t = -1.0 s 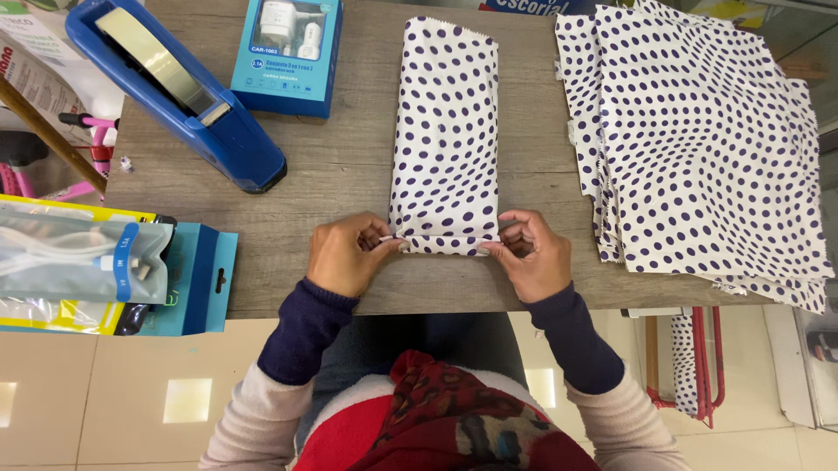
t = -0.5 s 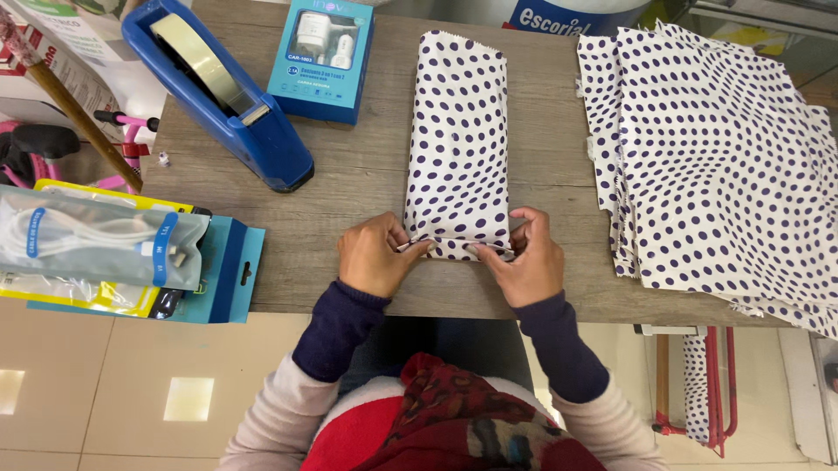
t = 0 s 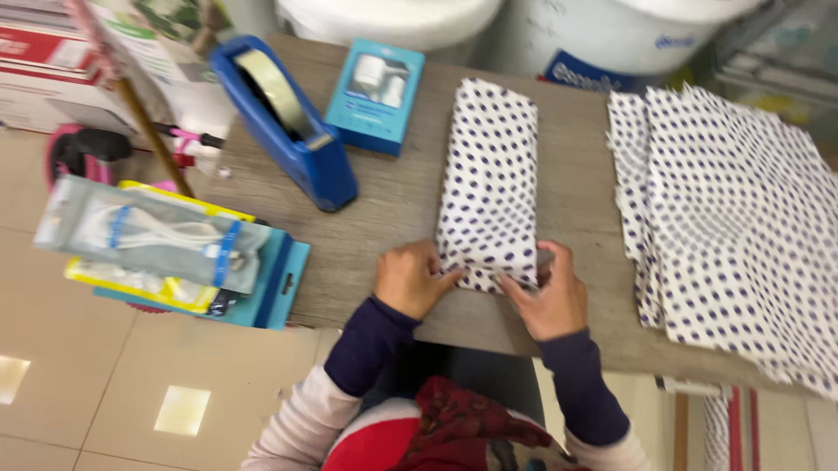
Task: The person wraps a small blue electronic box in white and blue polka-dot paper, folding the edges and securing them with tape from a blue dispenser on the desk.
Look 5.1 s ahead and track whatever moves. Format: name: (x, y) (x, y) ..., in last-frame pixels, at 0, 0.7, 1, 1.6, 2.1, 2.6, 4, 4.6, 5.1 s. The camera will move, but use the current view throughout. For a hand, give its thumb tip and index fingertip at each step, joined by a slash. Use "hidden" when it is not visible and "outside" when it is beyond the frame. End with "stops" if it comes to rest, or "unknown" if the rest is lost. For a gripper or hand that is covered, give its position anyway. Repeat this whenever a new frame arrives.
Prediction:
polka-dot paper package: (490, 186) (482, 172) (481, 167) (481, 173) (486, 176) (488, 186) (484, 185) (470, 187) (473, 180)
strip of clear tape: hidden hidden (309, 128) (318, 132) (322, 135) (336, 158) hidden hidden hidden
left hand: (460, 275)/(434, 270) (448, 281)/(429, 276) (444, 280)/(429, 277) (443, 278)/(430, 275) (443, 277)/(429, 275) (424, 279)/(421, 283) (445, 282)/(429, 278) (445, 284)/(429, 280) (468, 269)/(435, 261)
right hand: (508, 281)/(544, 245) (322, 115)/(343, 136) (311, 128)/(324, 125) (329, 133)/(331, 135) (335, 145)/(346, 151) (327, 152)/(339, 161) (485, 277)/(486, 276) (484, 269)/(512, 212) (483, 263)/(508, 215)

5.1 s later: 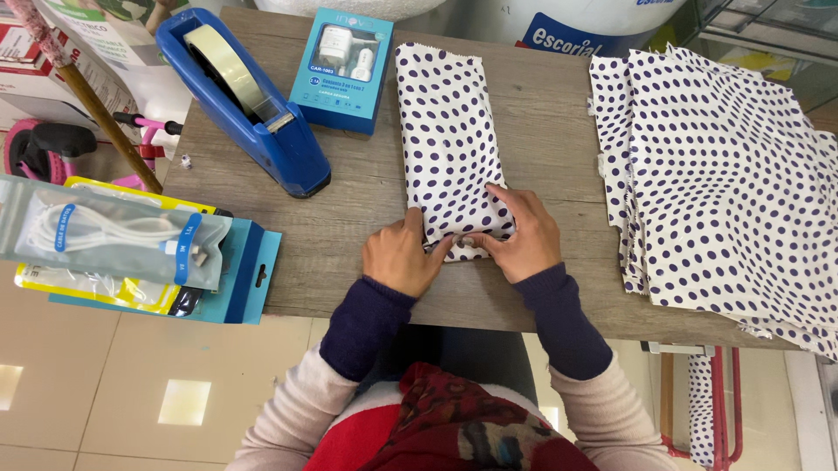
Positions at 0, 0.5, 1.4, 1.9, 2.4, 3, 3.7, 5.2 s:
polka-dot paper package: (452, 150) (447, 153) (451, 163) (549, 104) (552, 171) (545, 170) (575, 124) (469, 200)
left hand: (451, 244)/(417, 238) (450, 247)/(415, 240) (456, 189)/(408, 163) (491, 184)/(453, 97) (482, 237)/(465, 158) (524, 162)/(497, 117) (510, 170)/(469, 53) (438, 257)/(459, 258)
right hand: (466, 236)/(490, 185) (473, 238)/(487, 184) (481, 241)/(500, 191) (511, 218)/(592, 143) (511, 239)/(525, 196) (554, 202)/(616, 120) (523, 212)/(603, 143) (494, 259)/(477, 241)

